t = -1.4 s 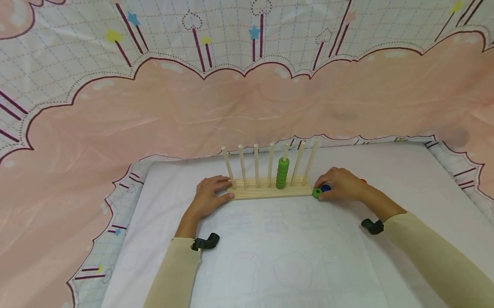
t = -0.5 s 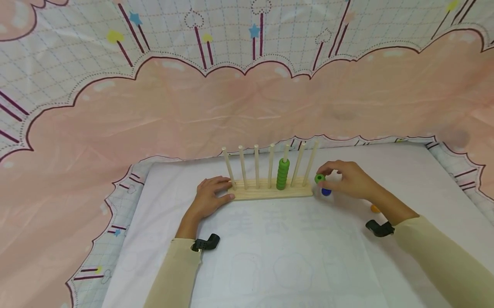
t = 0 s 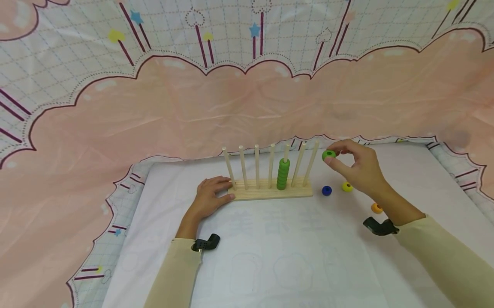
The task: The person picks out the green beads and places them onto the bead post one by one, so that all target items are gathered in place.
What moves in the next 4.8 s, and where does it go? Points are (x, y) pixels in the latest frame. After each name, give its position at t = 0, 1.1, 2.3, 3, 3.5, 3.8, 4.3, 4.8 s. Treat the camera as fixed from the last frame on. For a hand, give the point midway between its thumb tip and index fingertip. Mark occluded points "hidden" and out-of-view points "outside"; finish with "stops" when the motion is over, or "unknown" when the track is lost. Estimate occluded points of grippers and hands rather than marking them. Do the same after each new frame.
green wooden bead: (329, 156) (294, 138) (287, 144) (285, 157) stops
right hand: (321, 155) (287, 139) (279, 144) (280, 142) (290, 138) (303, 147) (315, 174) (319, 191)

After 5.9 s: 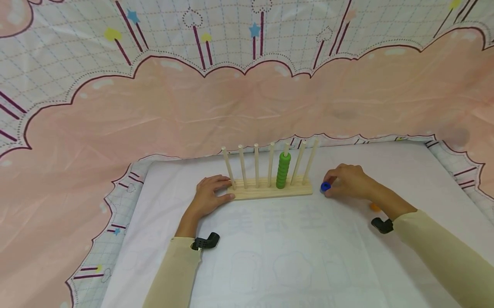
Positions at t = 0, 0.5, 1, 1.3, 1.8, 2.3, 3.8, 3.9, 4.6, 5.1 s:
blue wooden bead: (325, 187) (324, 172) (328, 150) (324, 139) (298, 139) (290, 139) (285, 154) stops
right hand: (320, 190) (319, 175) (320, 151) (315, 139) (290, 140) (282, 140) (280, 145) (280, 145) (280, 144) (281, 150)

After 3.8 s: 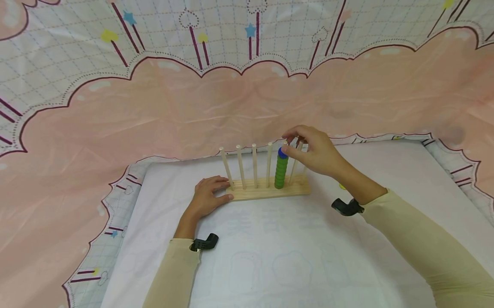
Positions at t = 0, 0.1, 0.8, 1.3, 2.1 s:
blue wooden bead: (283, 153) (282, 153) (283, 153) (283, 152) (326, 139)
right hand: (277, 145) (277, 145) (278, 144) (278, 150) (319, 138)

